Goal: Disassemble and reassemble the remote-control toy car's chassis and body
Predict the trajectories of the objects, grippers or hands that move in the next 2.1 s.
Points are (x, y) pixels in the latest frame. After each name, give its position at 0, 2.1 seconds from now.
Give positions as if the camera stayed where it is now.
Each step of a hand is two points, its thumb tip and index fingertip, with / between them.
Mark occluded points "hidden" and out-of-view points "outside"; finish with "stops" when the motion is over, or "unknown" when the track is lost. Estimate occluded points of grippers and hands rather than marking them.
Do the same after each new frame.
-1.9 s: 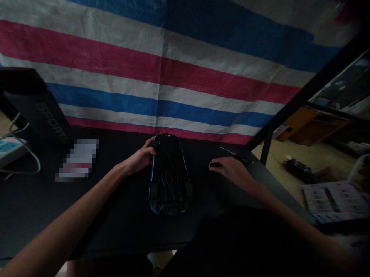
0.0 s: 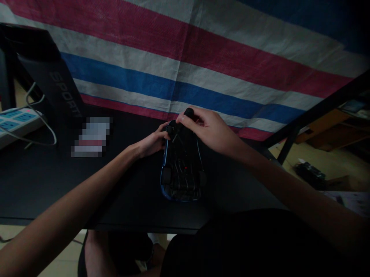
black-handled screwdriver: (184, 121) (176, 131)
right hand: (177, 120)/(180, 128) (169, 128)/(164, 131)

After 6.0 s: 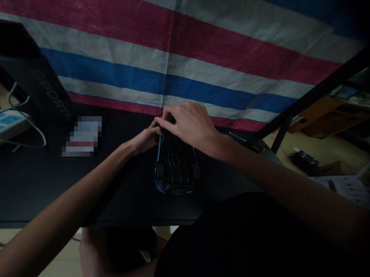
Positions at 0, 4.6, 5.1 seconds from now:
black-handled screwdriver: (168, 122) (200, 154) (200, 154)
left hand: (163, 136)/(169, 123) (162, 132)/(160, 117) (160, 131)/(159, 118)

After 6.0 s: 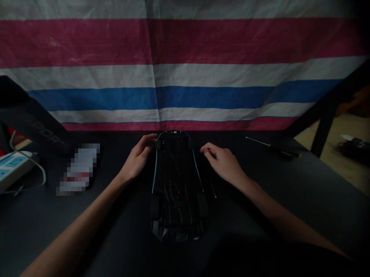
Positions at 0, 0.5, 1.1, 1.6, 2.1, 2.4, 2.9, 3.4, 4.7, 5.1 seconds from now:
left hand: (153, 146)/(157, 137) (156, 152)/(161, 140) stops

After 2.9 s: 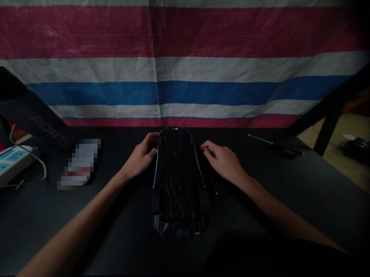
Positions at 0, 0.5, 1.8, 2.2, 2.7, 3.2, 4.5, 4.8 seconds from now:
black-handled screwdriver: (210, 175) (210, 175) (210, 175) (210, 175) (210, 175) (210, 175) (227, 144) (206, 139)
right hand: (205, 151)/(200, 152) (205, 150)/(200, 152) (205, 151)/(200, 152) (205, 151)/(201, 152) (205, 150)/(201, 152) (205, 150)/(200, 152) (216, 130)/(224, 132) (196, 130)/(201, 136)

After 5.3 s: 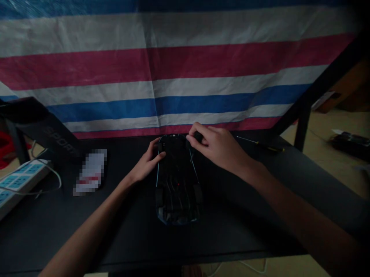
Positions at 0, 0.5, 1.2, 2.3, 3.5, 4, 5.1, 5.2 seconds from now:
black-handled screwdriver: (196, 140) (201, 149) stops
right hand: (188, 139)/(191, 141) (192, 141)/(192, 144) (203, 140)/(193, 140) (202, 145)/(196, 139) (201, 144)/(199, 145) (201, 144)/(201, 141) (199, 144)/(196, 136) (201, 144)/(194, 136)

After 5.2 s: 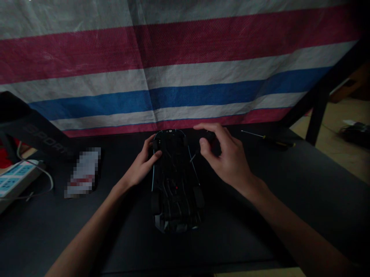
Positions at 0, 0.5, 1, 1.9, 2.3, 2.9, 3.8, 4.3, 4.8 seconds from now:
left hand: (161, 150)/(158, 135) (161, 150)/(157, 135) (162, 150)/(157, 135) (162, 151)/(157, 136) (161, 151)/(157, 135) (188, 166)/(187, 148) (195, 171)/(192, 161) stops
right hand: (200, 142)/(192, 132) (200, 141)/(193, 140) (201, 140)/(200, 143) (201, 142)/(196, 139) (200, 142)/(195, 136) (202, 142)/(191, 137) (200, 139)/(192, 138) (198, 138)/(197, 141) (201, 139)/(195, 141)

